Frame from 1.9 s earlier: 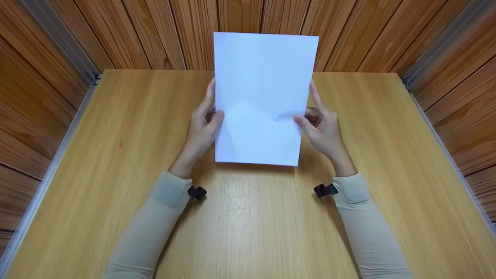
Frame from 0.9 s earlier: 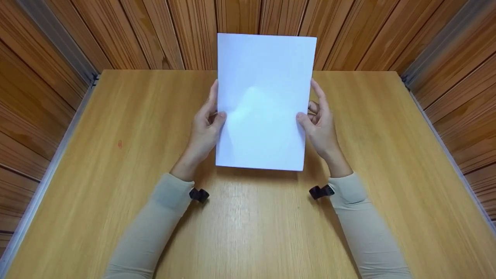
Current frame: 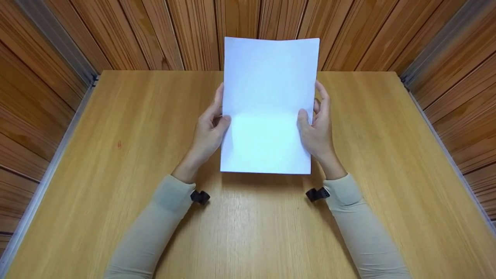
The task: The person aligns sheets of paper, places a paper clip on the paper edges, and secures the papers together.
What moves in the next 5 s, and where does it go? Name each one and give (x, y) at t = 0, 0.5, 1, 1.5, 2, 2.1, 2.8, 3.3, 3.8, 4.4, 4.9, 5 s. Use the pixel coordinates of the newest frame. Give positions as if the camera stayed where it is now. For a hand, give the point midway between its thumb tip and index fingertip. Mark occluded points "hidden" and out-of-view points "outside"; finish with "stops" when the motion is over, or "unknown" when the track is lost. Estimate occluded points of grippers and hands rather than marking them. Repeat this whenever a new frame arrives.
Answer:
left hand: (229, 101) (230, 101) (229, 101) (228, 103) (228, 102) (228, 101) (208, 96) (176, 102) (148, 113) (127, 132) (129, 141) (129, 142)

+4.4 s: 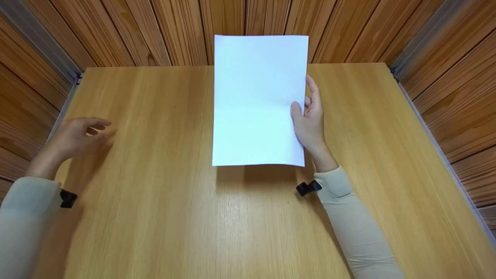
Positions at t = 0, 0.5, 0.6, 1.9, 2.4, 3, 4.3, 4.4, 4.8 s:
small red paper clip: hidden hidden hidden hidden hidden hidden (143, 110) (147, 107) (158, 92)
left hand: (113, 130) (115, 140) (115, 141) (112, 143) (110, 142) unknown

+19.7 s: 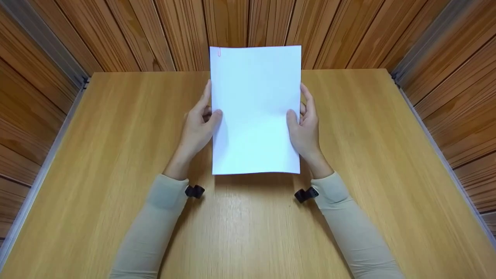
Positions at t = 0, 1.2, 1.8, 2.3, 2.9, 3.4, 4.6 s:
stack of white paper sheets: (256, 110) (254, 107) (253, 108) (253, 111) (253, 114) (252, 119) (250, 127)
small red paper clip: (219, 52) (218, 48) (220, 49) (221, 53) (220, 59) (221, 65) (221, 79)
left hand: (219, 96) (218, 95) (218, 96) (219, 98) (219, 100) (219, 104) (219, 110)
right hand: (300, 97) (298, 97) (297, 98) (296, 99) (294, 101) (291, 104) (287, 111)

